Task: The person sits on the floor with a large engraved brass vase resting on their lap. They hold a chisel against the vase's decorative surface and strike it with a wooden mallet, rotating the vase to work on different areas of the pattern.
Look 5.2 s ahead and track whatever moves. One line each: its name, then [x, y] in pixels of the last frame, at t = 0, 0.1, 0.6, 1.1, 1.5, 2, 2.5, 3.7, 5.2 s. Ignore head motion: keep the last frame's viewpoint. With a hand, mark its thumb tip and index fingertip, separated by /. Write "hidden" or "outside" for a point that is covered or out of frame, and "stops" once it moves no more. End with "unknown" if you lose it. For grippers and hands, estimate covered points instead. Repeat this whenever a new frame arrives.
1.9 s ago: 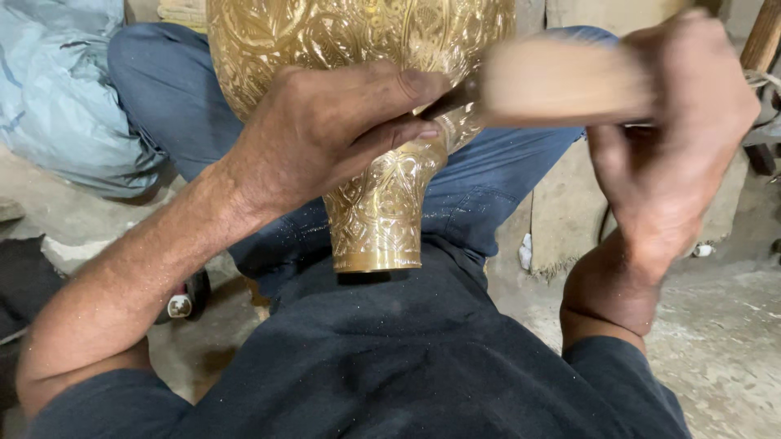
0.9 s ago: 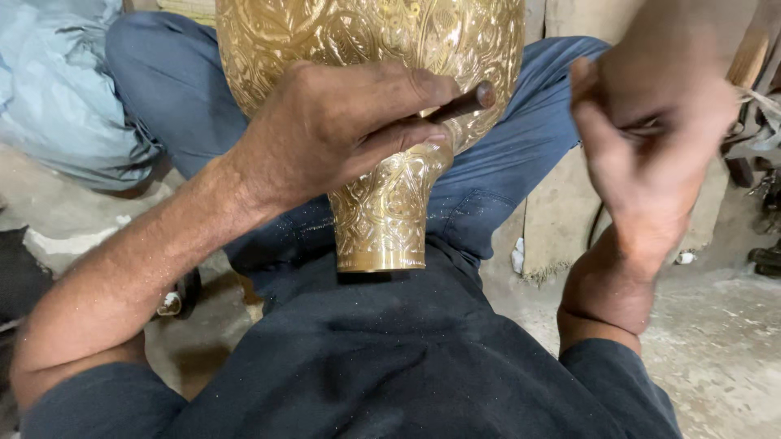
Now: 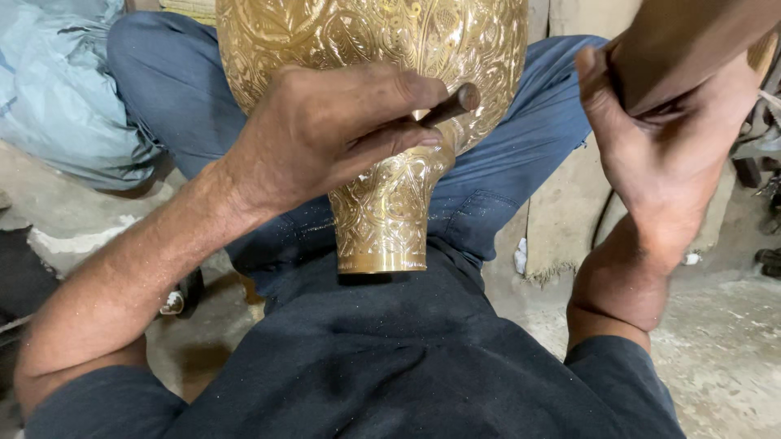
dark metal chisel: [439, 113] [437, 106] [439, 115] [435, 111] [432, 105] [430, 103] [427, 104] [413, 98] [404, 107]
wooden block mallet: [683, 51] [622, 61] [682, 52] [558, 85] [684, 46] [664, 45] [581, 69] [546, 61] [665, 32]
left hand: [423, 139]/[429, 99] [428, 138]/[429, 103] [424, 147]/[444, 104] [419, 145]/[427, 97] [423, 143]/[429, 94] [416, 144]/[432, 90] [412, 141]/[423, 92] [408, 137]/[411, 93] [400, 142]/[406, 93]
right hand: [599, 99]/[636, 70] [601, 96]/[646, 68] [592, 88]/[643, 47] [622, 116]/[637, 79] [615, 94]/[629, 52] [634, 110]/[643, 64] [609, 89]/[627, 37] [617, 90]/[631, 37] [604, 70]/[638, 16]

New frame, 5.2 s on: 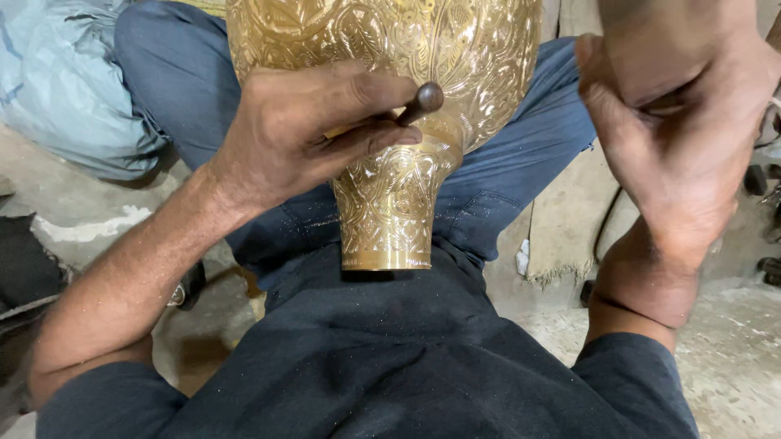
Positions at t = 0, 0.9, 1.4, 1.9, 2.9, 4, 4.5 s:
dark metal chisel: [412, 111] [410, 100] [408, 105] [405, 106] [386, 112] [386, 116] [374, 109]
wooden block mallet: [665, 46] [587, 48] [632, 44] [627, 43] [513, 68] [562, 58] [504, 65]
left hand: [407, 144]/[415, 98] [406, 139]/[407, 93] [405, 140]/[410, 93] [396, 138]/[402, 96] [390, 138]/[384, 96] [385, 141]/[388, 99] [383, 137]/[376, 101]
right hand: [606, 80]/[639, 31] [627, 81]/[648, 30] [622, 91]/[634, 47] [626, 91]/[632, 56] [615, 85]/[622, 59] [611, 87]/[628, 23] [622, 81]/[642, 31]

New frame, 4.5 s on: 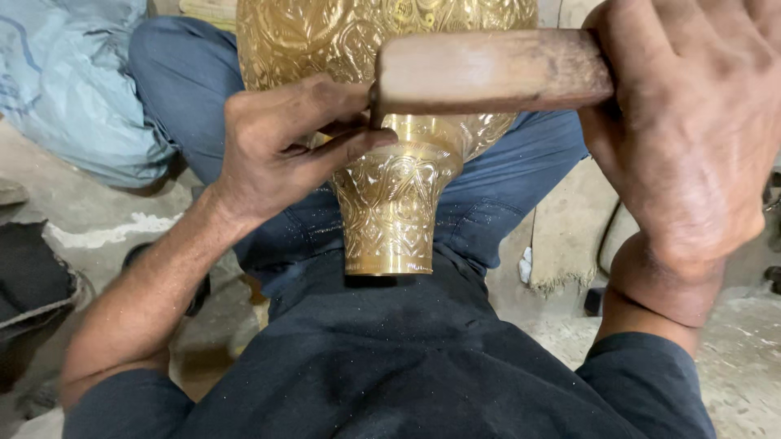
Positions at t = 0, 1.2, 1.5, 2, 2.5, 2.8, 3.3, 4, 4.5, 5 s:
large engraved brass vase: [370, 59] [402, 33] [421, 48] [389, 69] [408, 59] [448, 18] outside [492, 11] [469, 52] [445, 48]
dark metal chisel: [375, 115] [287, 155] [311, 131] [299, 182] [321, 147] [338, 56] outside [327, 74] [340, 140] [255, 98]
wooden block mallet: [500, 73] [543, 219] stops
left hand: [383, 142]/[377, 107] [313, 173]/[329, 146] [340, 154]/[355, 137] [320, 196]/[329, 177] [340, 165]/[351, 150] [354, 89]/[371, 85] [325, 40]/[348, 42] [340, 108]/[373, 94] [357, 165]/[378, 145] [271, 126]/[293, 123]
right hand: [614, 89]/[631, 41] [384, 172]/[414, 146] [385, 170]/[447, 165] [387, 195]/[405, 187] [398, 193]/[422, 180] [388, 176]/[451, 142] [397, 153]/[472, 102] [409, 181]/[472, 145] [404, 201]/[466, 168] [412, 192]/[489, 157]

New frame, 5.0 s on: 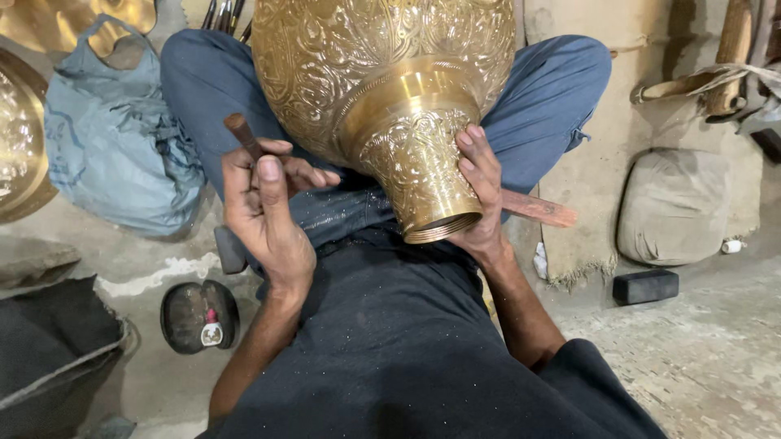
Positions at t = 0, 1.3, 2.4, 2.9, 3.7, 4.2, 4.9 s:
large engraved brass vase: [390, 76] [427, 132] stops
dark metal chisel: [250, 143] [481, 65] [494, 80] [493, 71] stops
wooden block mallet: [527, 206] [540, 112] [555, 94] [604, 92] [598, 88] [602, 92] [617, 84]
left hand: [266, 163]/[285, 159] [467, 102]/[474, 63] [470, 116]/[483, 75] [470, 109]/[481, 73] [470, 111]/[474, 75] [469, 114]/[465, 82] [469, 109]/[463, 84]
right hand: [405, 204]/[461, 160] [510, 151]/[539, 113] [548, 120]/[584, 103] [549, 104]/[584, 80] [552, 109]/[587, 76] [555, 100]/[585, 89] [550, 101]/[577, 87]

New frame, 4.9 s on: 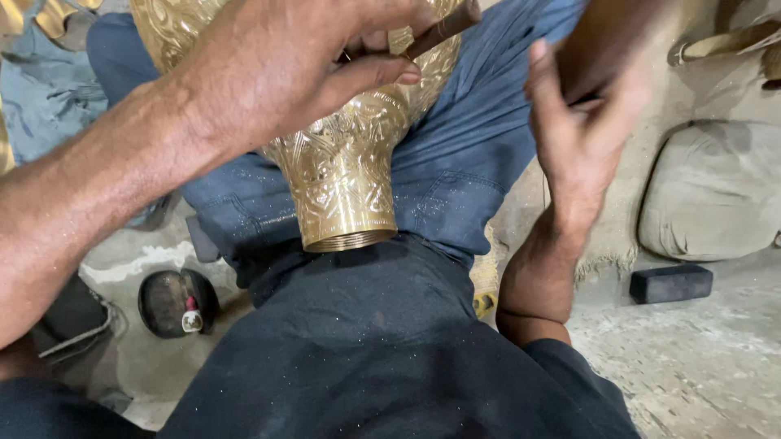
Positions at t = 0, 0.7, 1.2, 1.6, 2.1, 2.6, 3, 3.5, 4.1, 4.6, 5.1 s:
dark metal chisel: [437, 34] [435, 33] [434, 39] [428, 39] [425, 41] [423, 38] [424, 33] [426, 38] [418, 35] stops
wooden block mallet: [610, 43] [558, 45] [630, 49] [518, 45] [523, 42] [519, 40] [545, 43] [610, 38] [608, 38] [602, 34] [583, 36]
left hand: [410, 85]/[402, 52] [404, 92]/[421, 26] [402, 90]/[414, 43] [406, 87]/[417, 37] [398, 89]/[407, 39] [394, 91]/[404, 39] [394, 87]/[406, 24] [397, 85]/[395, 42] [390, 87]/[396, 42] [388, 87]/[403, 30] [384, 91]/[399, 32]
right hand: [534, 67]/[570, 47] [544, 58]/[596, 17] [556, 56]/[591, 52] [522, 80]/[560, 49] [535, 64]/[579, 34] [540, 84]/[578, 29] [518, 64]/[557, 38] [542, 63]/[605, 7] [533, 65]/[580, 28] [534, 65]/[564, 25] [532, 71]/[573, 13]

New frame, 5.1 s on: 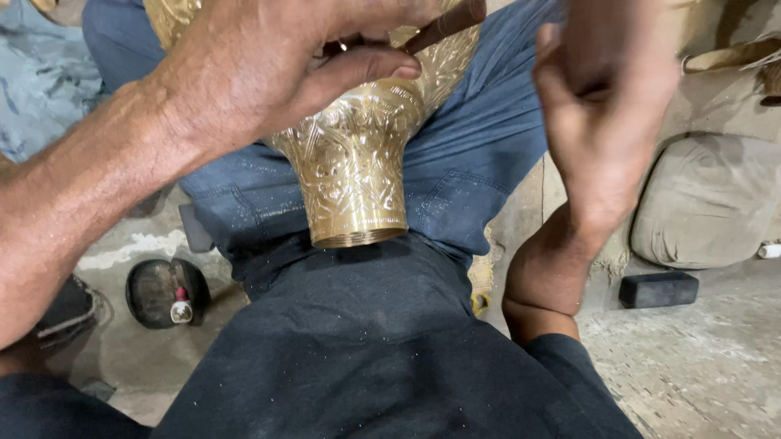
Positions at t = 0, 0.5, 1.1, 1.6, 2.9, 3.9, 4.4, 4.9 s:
dark metal chisel: [439, 28] [429, 33] [429, 26] [425, 25] [420, 23] [402, 24] [398, 20] [395, 6]
wooden block mallet: [604, 39] [533, 31] [629, 27] [631, 25] [588, 19] outside outside outside
left hand: [403, 83]/[423, 23] [395, 85]/[410, 29] [391, 84]/[398, 24] [391, 87]/[395, 27] [390, 82]/[404, 20] [392, 72]/[392, 10] [384, 69]/[388, 4] [378, 58]/outside
right hand: [548, 72]/[597, 15] [559, 80]/[595, 16] [545, 44]/outside [566, 52]/[600, 15] [558, 52]/outside outside [555, 0]/outside [558, 6]/outside

